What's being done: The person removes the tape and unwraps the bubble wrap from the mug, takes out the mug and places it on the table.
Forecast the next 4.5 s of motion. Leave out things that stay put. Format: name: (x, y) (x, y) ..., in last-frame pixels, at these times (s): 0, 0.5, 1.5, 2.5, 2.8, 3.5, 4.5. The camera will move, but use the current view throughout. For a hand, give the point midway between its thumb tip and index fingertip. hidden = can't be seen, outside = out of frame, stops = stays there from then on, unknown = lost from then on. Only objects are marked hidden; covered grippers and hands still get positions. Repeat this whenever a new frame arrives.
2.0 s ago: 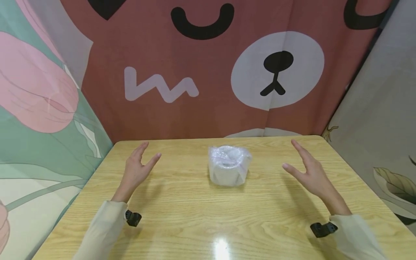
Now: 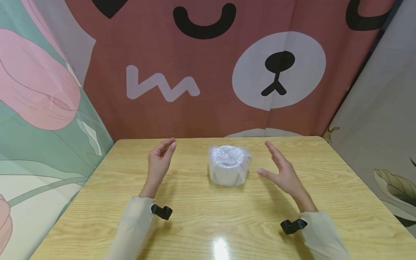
left hand: (176, 142) (183, 145) (196, 151) (207, 155) (210, 156) stops
right hand: (265, 156) (257, 157) (246, 159) (241, 159) stops

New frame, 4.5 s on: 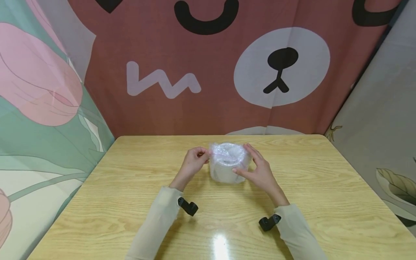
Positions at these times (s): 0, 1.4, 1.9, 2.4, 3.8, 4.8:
left hand: (213, 154) (213, 154) (214, 154) (214, 154) (216, 149) (209, 146)

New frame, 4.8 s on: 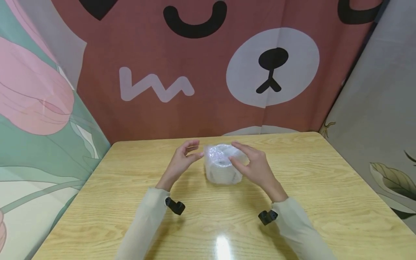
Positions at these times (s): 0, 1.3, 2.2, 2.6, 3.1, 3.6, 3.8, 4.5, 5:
strip of clear tape: hidden hidden hidden hidden (220, 159) (221, 157) (222, 157) (226, 154) (228, 153)
left hand: (203, 148) (209, 153) stops
right hand: (233, 152) (221, 159) (226, 162) (224, 161) (225, 157) (225, 157) (225, 156) (228, 153) (231, 152)

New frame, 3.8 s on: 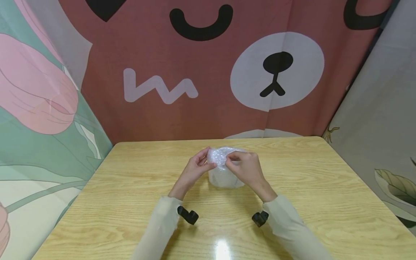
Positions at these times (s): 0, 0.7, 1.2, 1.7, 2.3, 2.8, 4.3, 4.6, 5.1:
strip of clear tape: (226, 160) (229, 157) (232, 157) (237, 156) (242, 156) (245, 158) (250, 162) (251, 162) (253, 161)
right hand: (229, 159) (232, 156) (235, 155) (241, 153) (247, 152) (250, 153) (259, 159) (262, 160) (266, 158)

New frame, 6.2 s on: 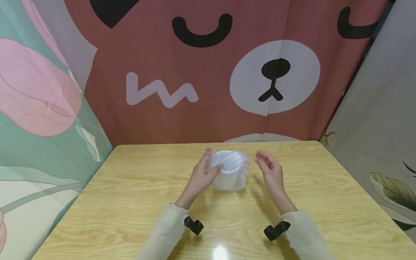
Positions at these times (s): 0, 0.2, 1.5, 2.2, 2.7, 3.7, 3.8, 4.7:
sheet of bubble wrap: (229, 171) (229, 171) (226, 171) (225, 171) (224, 172) (219, 172) stops
left hand: (217, 157) (217, 156) (214, 154) (210, 154) (205, 155) (196, 158) (195, 158) (187, 160)
right hand: (259, 155) (255, 156) (238, 162) stops

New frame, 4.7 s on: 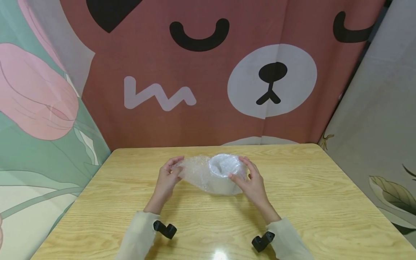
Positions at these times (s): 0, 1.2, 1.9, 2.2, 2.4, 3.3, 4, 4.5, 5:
left hand: (184, 163) (180, 168) (178, 170) (177, 168) (175, 166) (182, 154) (202, 159) (210, 164) (215, 167)

